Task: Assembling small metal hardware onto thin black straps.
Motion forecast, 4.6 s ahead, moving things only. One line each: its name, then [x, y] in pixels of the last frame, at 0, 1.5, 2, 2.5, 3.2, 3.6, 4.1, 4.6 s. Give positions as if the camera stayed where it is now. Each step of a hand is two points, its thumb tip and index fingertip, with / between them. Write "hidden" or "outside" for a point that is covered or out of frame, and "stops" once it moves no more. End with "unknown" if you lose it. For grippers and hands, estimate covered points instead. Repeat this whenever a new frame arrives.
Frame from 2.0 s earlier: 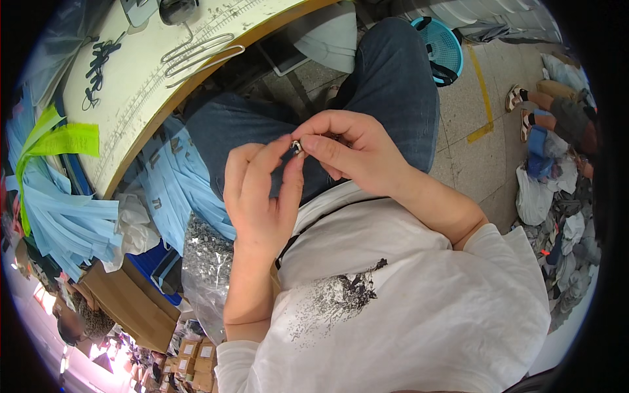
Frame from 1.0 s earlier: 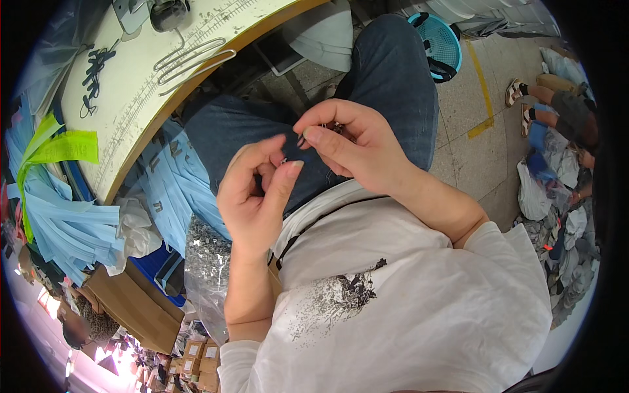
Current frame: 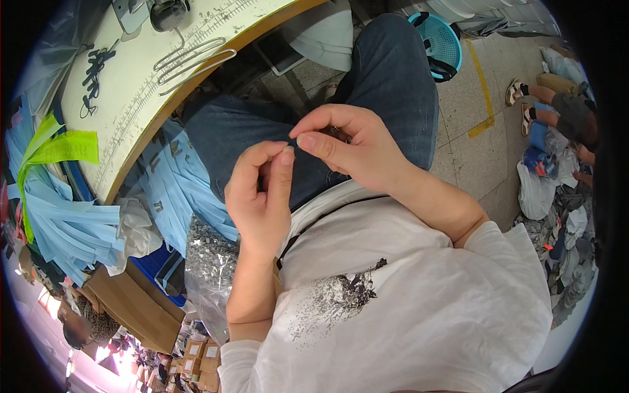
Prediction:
thin dark strap: [292, 142] [304, 149] [295, 141] [294, 146] [287, 149] [277, 156] [291, 142] [296, 148]
left hand: [288, 156]/[280, 147] [303, 162]/[299, 147] [279, 156]/[281, 145] [286, 160]/[281, 145] [277, 156]/[273, 146] [284, 166]/[262, 144] [287, 161]/[273, 144] [286, 168]/[274, 151]
right hand: [305, 138]/[296, 136] [307, 135]/[300, 127] [312, 136]/[304, 127] [308, 140]/[297, 138] [300, 144]/[298, 141] [297, 154]/[292, 152] [315, 120]/[305, 132] [323, 117]/[312, 134]

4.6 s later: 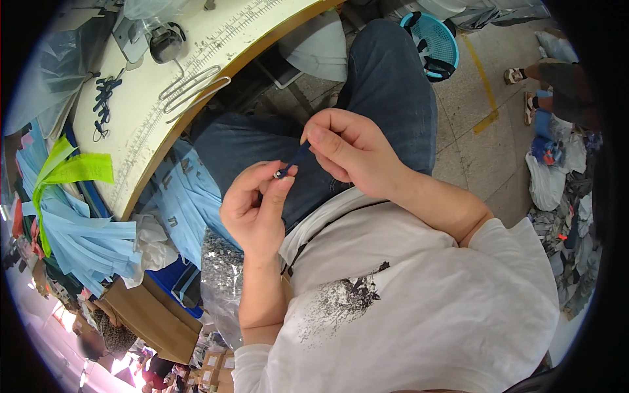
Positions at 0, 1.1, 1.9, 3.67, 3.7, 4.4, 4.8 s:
thin dark strap: hidden [200, 168] hidden [291, 168] stops
handful of metal zipper sliders: hidden [337, 168] hidden [323, 149] [323, 149] [329, 152] [331, 152]
left hand: [287, 178]/[274, 164] [80, 146]/[134, 65] [268, 161]/[262, 139] [282, 176]/[282, 166] [282, 176]/[280, 166] [285, 175]/[283, 169] [295, 176]/[285, 169]
right hand: [314, 128]/[307, 145] [309, 139]/[296, 158] [297, 181]/[300, 174] [307, 156]/[295, 158] [307, 157]/[295, 158] [300, 163]/[290, 158] [301, 163]/[290, 160]

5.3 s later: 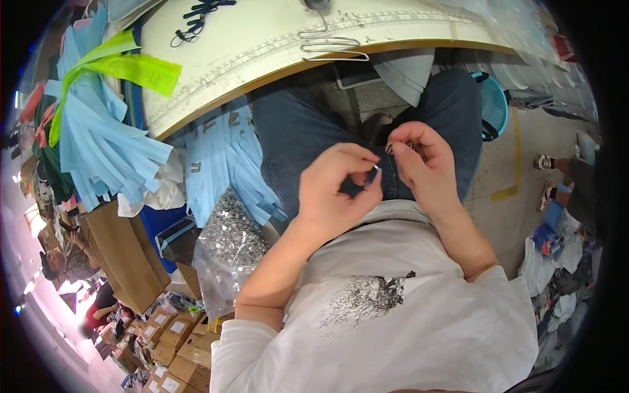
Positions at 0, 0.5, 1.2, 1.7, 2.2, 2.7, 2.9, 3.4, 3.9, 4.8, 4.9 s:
thin dark strap: [371, 177] [369, 158] [368, 161] [371, 161] [371, 153] [375, 161] [374, 161] hidden hidden hidden hidden
small metal zipper slider: [376, 168] [359, 168] hidden hidden [359, 158] [364, 173] [365, 174] hidden hidden hidden hidden
thin dark strap: hidden hidden hidden hidden hidden hidden hidden hidden hidden [222, 122] [283, 136]
handful of metal zipper sliders: [416, 148] [410, 150] [410, 161] [411, 179] [404, 156] [404, 164] [404, 166] [404, 173] hidden hidden hidden
left hand: [375, 175]/[369, 165] [366, 179]/[366, 159] [365, 174]/[362, 160] [363, 171]/[363, 157] [362, 168]/[359, 151] [366, 185]/[366, 165] [366, 189]/[368, 169] outside [179, 33]/[166, 29] [192, 91]/[204, 83] [261, 109]/[275, 95]
right hand: [397, 150]/[393, 136] [389, 151]/[385, 139] [378, 161]/[382, 148] [378, 169]/[384, 161] [375, 164]/[374, 153] [392, 138]/[383, 148] [387, 137]/[378, 148] [388, 152]/[379, 145] [385, 137]/[372, 148] [385, 151]/[370, 151] [388, 152]/[374, 150]

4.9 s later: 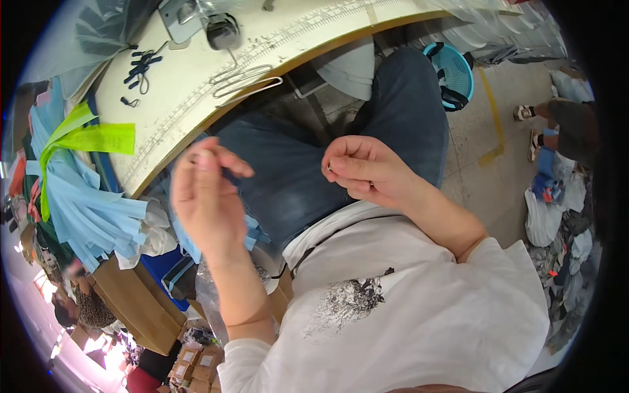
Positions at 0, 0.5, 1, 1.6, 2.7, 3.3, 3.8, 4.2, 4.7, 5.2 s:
thin dark strap: [230, 177] [304, 178] [316, 175] [320, 176] [320, 173] [335, 187] [323, 169] [320, 160] stops
small metal zipper slider: [329, 167] [330, 166] [327, 167] [321, 169] [322, 170] [330, 188] [313, 174] hidden hidden hidden
left hand: [204, 158]/[213, 141] [294, 181]/[294, 161] [306, 183]/[305, 176] [314, 182]/[313, 176] [322, 177]/[316, 169] [333, 208]/[323, 181] [323, 182]/[315, 162] [318, 174]/[315, 162] stops
right hand: [340, 161]/[326, 163] [342, 164]/[323, 161] [340, 163]/[320, 168] [329, 170]/[314, 171] [331, 161]/[325, 164] [337, 154]/[330, 165] [337, 157]/[329, 164] [336, 156]/[329, 155] [332, 167]/[327, 162] [330, 167]/[338, 159]

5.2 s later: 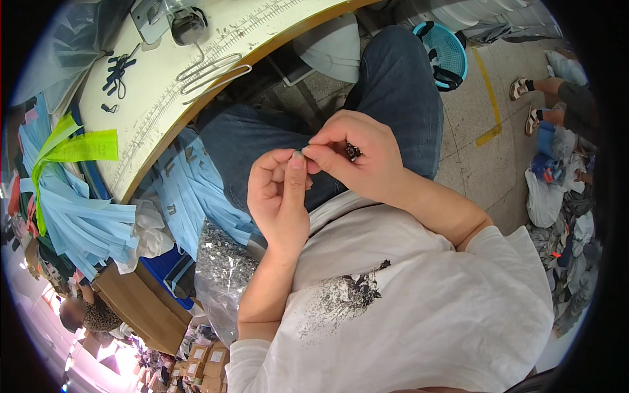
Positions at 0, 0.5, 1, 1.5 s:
left hand: [296, 160]/[293, 153] [292, 161]/[290, 153] [300, 166]/[292, 152] [291, 187]/[296, 162]
right hand: [312, 154]/[320, 146] [312, 160]/[320, 151] [321, 144]/[321, 145] [321, 129]/[318, 138]

